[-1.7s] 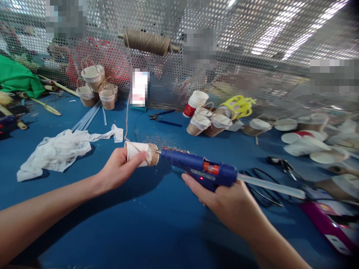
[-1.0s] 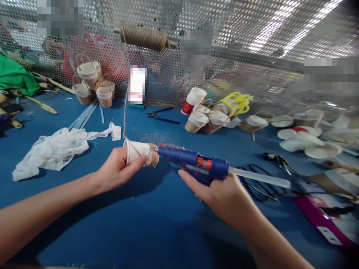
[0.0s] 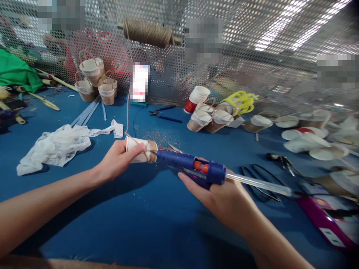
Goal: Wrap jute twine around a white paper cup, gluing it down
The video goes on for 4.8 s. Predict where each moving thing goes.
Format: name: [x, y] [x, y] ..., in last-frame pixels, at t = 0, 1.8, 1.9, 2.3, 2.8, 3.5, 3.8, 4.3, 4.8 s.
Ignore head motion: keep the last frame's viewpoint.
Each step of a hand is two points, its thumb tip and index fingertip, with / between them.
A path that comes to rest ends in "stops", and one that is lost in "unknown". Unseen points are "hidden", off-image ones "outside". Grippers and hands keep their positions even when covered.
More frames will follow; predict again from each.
white paper cup partly wrapped in twine: [141, 150] [142, 152] [143, 153] [145, 156] [145, 155] [150, 165] [152, 174] [150, 168] [151, 169]
blue hot glue gun: [194, 167] [199, 165] [199, 165] [198, 163] [200, 136] [183, 140] [195, 142] stops
strand of jute twine: [127, 117] [126, 118] [126, 118] [127, 120] [129, 119] [131, 123] [136, 131] [163, 126] [164, 127]
left hand: [146, 146]/[151, 151] [146, 154]/[145, 165] [147, 157]/[142, 169] [147, 162]/[140, 174] [147, 156]/[147, 165] [152, 172]/[137, 182] [154, 181]/[144, 190] [156, 163]/[153, 170] [156, 166]/[155, 170]

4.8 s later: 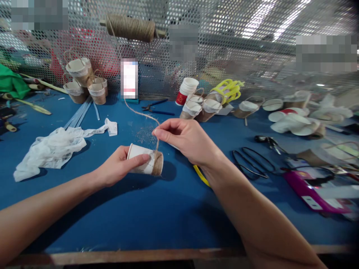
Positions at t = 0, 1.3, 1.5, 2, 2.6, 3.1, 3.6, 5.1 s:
white paper cup partly wrapped in twine: [146, 161] [145, 160] [144, 160] [144, 160] [142, 159] [136, 150] [139, 148] [143, 157]
strand of jute twine: [154, 120] [143, 126] [143, 127] [142, 128] [140, 127] [129, 122] [132, 122] [129, 126]
left hand: [150, 157]/[150, 161] [146, 168]/[134, 177] [146, 166]/[133, 176] [148, 162]/[146, 167] [147, 151]/[148, 153] [136, 136]/[143, 140] [144, 145]/[148, 143] [150, 160]/[150, 170]
right hand: [152, 131]/[154, 134] [148, 143]/[149, 143] [148, 143]/[148, 144] [145, 142]/[148, 145] [146, 140]/[147, 145] [146, 151]/[152, 150] [152, 151]/[160, 152] [159, 158]/[144, 151]

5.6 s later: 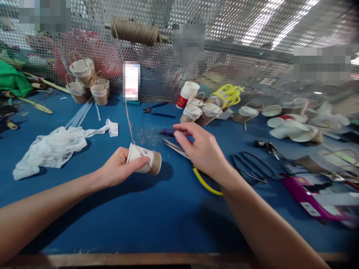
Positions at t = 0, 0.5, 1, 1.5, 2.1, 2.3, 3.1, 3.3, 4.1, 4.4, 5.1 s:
white paper cup partly wrapped in twine: [144, 160] [143, 158] [141, 152] [139, 152] stops
blue hot glue gun: [177, 134] [180, 132] [190, 143] [184, 153] [180, 155] [180, 154] [179, 156] [179, 156] [177, 160] [177, 161] [179, 157]
left hand: [148, 159]/[145, 171] [147, 158]/[146, 167] [144, 153]/[140, 164] [142, 154]/[139, 164] [143, 151]/[144, 157] stops
right hand: [176, 136]/[173, 130] [184, 140]/[185, 135] [179, 157]/[178, 157] [174, 161]/[178, 167] [172, 163]/[169, 160] [171, 162]/[171, 161] [174, 162]/[170, 165] [174, 164]/[170, 166] [187, 168]/[173, 170] [187, 168]/[175, 170] [177, 160]/[171, 166]

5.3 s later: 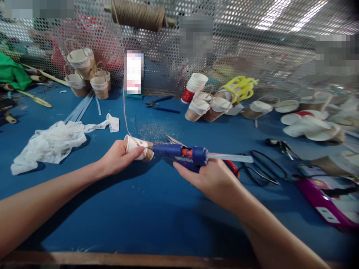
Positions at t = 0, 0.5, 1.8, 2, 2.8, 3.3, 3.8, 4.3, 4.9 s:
blue hot glue gun: [184, 155] [182, 151] [186, 149] [187, 151] [185, 153] [183, 158] [185, 153] [184, 147] [185, 155]
left hand: [143, 148]/[145, 157] [143, 151]/[142, 162] [144, 153]/[135, 165] [144, 154]/[136, 166] [144, 151]/[145, 160] [144, 148]/[148, 155] [145, 150]/[145, 158] [144, 157]/[136, 166] [144, 148]/[147, 156]
right hand: [179, 160]/[173, 161] [175, 159]/[174, 161] [179, 159]/[184, 169] [178, 161]/[187, 169] [176, 161]/[185, 175] [177, 164]/[178, 169] [176, 162]/[180, 167] [175, 157]/[191, 172] [176, 162]/[177, 166]

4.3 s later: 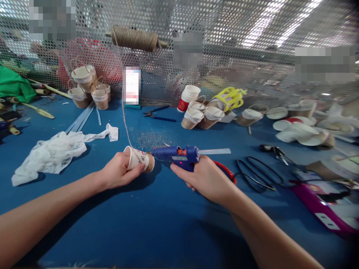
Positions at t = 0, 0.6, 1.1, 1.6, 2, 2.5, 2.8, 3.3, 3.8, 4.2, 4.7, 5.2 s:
white paper cup partly wrapped in twine: [140, 160] [138, 157] [138, 156] [137, 152] [141, 157] [143, 161] [151, 178] [148, 173] [150, 178] [148, 175] stops
blue hot glue gun: [179, 155] [180, 162] [178, 166] [190, 146] [190, 128] [179, 136] [182, 142] stops
strand of jute twine: [126, 127] [124, 126] [123, 126] [120, 121] [118, 120] [124, 126] [135, 130] [159, 126] [158, 128] [162, 127] [157, 130] [154, 133]
left hand: [142, 165]/[135, 175] [143, 157]/[145, 164] [142, 155]/[143, 162] [140, 151]/[143, 159] [142, 164]/[129, 178] [144, 167]/[129, 179] [152, 184]/[140, 194] [152, 169]/[152, 175] [152, 186]/[145, 192] [152, 181]/[146, 189] [151, 186]/[140, 194] [149, 188]/[133, 198]
right hand: [171, 165]/[187, 180] [173, 170]/[174, 174] [172, 172]/[172, 174] [181, 159]/[184, 166] [182, 134]/[186, 138] [174, 135]/[175, 136] [135, 153]/[127, 159] [161, 148]/[158, 147] [155, 151]/[159, 155] [157, 149]/[166, 156] [153, 151]/[164, 158] [152, 155]/[158, 163]

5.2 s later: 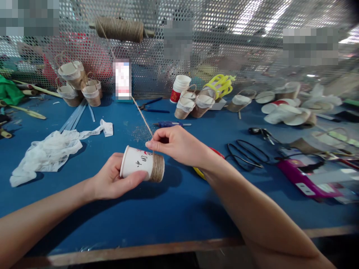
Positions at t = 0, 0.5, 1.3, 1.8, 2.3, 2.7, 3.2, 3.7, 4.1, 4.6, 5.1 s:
white paper cup partly wrapped in twine: [142, 164] [142, 163] [134, 149] [132, 149] [137, 149] [139, 152] [137, 152] [137, 153] [137, 153] [135, 150] [135, 150]
blue hot glue gun: [168, 125] [168, 125] [168, 125] [168, 125] [168, 125] [168, 125] [168, 125] [175, 129] [178, 115] [180, 135] [181, 143]
strand of jute twine: [146, 123] [145, 124] [126, 124] [127, 119] [131, 122] [134, 125] stops
left hand: [145, 174]/[131, 184] [145, 170]/[137, 178] [137, 144]/[143, 147] [133, 133]/[139, 137] [143, 153]/[147, 150] [146, 159]/[148, 158] [147, 160]/[146, 156] [147, 161]/[146, 158] [144, 160]/[144, 160] [139, 159]/[143, 162] [139, 159]/[142, 164]
right hand: [146, 144]/[152, 151] [143, 145]/[151, 151] [142, 150]/[151, 152] [143, 154]/[153, 155] [146, 155]/[153, 152] [146, 155]/[155, 153] [149, 150]/[153, 151] [178, 132]/[184, 134] [179, 132]/[181, 126] [173, 151]/[179, 153] [171, 157]/[188, 167]

